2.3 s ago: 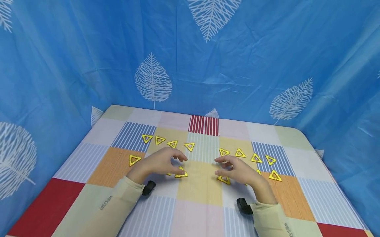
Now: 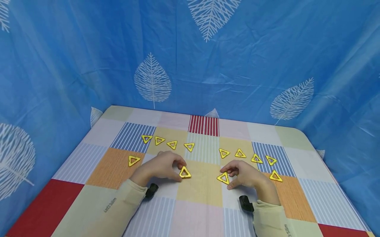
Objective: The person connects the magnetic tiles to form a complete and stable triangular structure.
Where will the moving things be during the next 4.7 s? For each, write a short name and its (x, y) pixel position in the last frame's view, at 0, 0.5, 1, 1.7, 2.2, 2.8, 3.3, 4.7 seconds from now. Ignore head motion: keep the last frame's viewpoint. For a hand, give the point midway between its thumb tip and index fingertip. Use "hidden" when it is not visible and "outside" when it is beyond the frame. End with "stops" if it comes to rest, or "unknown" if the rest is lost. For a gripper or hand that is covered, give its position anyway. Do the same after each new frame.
yellow and red triangular magnetic tile: (185, 173) (199, 179) (199, 180) (199, 180) (200, 178) stops
yellow and red triangular magnetic tile: (224, 178) (222, 176) (221, 176) (221, 177) (221, 177) (219, 172) (220, 173) (208, 174)
left hand: (185, 175) (199, 180) (199, 181) (200, 181) (200, 178) stops
right hand: (225, 181) (223, 180) (223, 180) (224, 176) (224, 176) (223, 173) (222, 173) (208, 174)

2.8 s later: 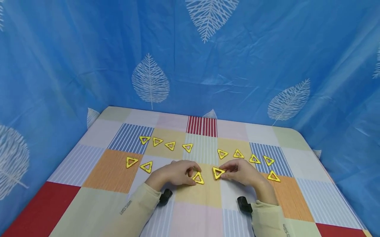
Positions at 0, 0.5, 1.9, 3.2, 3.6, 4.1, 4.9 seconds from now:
yellow and red triangular magnetic tile: (218, 172) (218, 173) (206, 174) (203, 174) stops
left hand: (200, 179) (199, 178) (198, 177) (199, 177) (195, 174) (169, 152) (144, 138)
right hand: (221, 174) (220, 174) (207, 175) (203, 178) stops

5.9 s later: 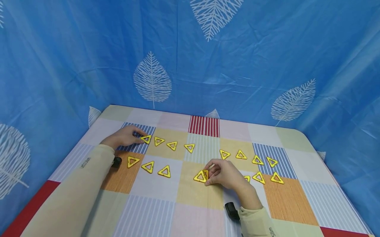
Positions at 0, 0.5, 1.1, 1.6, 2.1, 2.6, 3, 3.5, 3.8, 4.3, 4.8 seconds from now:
yellow and red triangular magnetic tile: (146, 139) (146, 135) (162, 135) (182, 151) (193, 169) (198, 172) (200, 173) stops
left hand: (145, 138) (145, 134) (162, 134) (182, 151) (193, 169) (198, 172) (200, 173) (200, 174) (201, 176) (199, 176) (197, 173)

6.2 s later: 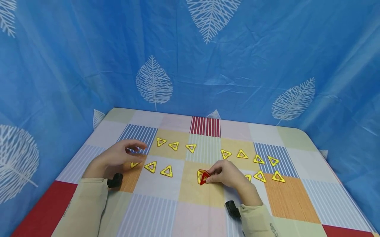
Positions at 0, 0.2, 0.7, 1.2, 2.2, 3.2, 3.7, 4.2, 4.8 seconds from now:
yellow and red triangular magnetic tile: (135, 163) (135, 163) (135, 163) (137, 161) (155, 153) (187, 170) (200, 174) stops
left hand: (146, 154) (138, 154) (135, 160) (137, 160) (155, 152) (190, 168) (202, 174) (204, 175) (204, 177)

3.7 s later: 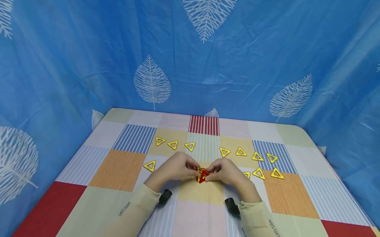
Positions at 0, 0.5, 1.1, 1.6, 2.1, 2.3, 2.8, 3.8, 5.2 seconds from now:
yellow and red triangular magnetic tile: (200, 176) (200, 177) (199, 174) (196, 173) (197, 175) (197, 174) (192, 171) (184, 164) (183, 164)
yellow and red triangular magnetic tile: (204, 176) (204, 176) (203, 174) (200, 174) (201, 175) (201, 176) (197, 172) (188, 165) (187, 165)
yellow and red triangular magnetic tile: (202, 170) (203, 171) (200, 170) (198, 169) (198, 171) (198, 171) (193, 168) (184, 162) (183, 161)
yellow and red triangular magnetic tile: (198, 172) (200, 174) (198, 172) (195, 172) (196, 175) (196, 176) (192, 173) (185, 166) (184, 166)
yellow triangular magnetic tile: (247, 174) (247, 174) (247, 174) (247, 174) (247, 174) (247, 174) (247, 174) (247, 174) (234, 171)
left hand: (201, 172) (203, 174) (203, 175) (202, 176) (202, 177) (201, 176) (197, 173) (188, 166) (188, 166)
right hand: (206, 177) (207, 177) (207, 176) (207, 174) (207, 175) (209, 174) (226, 170) (249, 179) (235, 175)

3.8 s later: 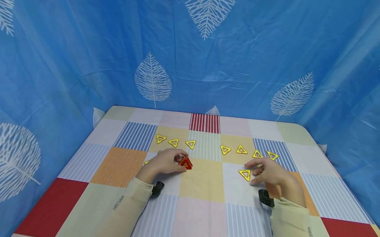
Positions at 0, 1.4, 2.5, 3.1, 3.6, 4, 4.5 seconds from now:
yellow triangular magnetic tile: (245, 174) (234, 169) (208, 173) stops
left hand: (189, 164) (189, 163) (189, 164) (189, 164) (188, 162) (192, 155) (206, 172)
right hand: (250, 177) (235, 173) (209, 176) (209, 176) (208, 175) (216, 170) (246, 164)

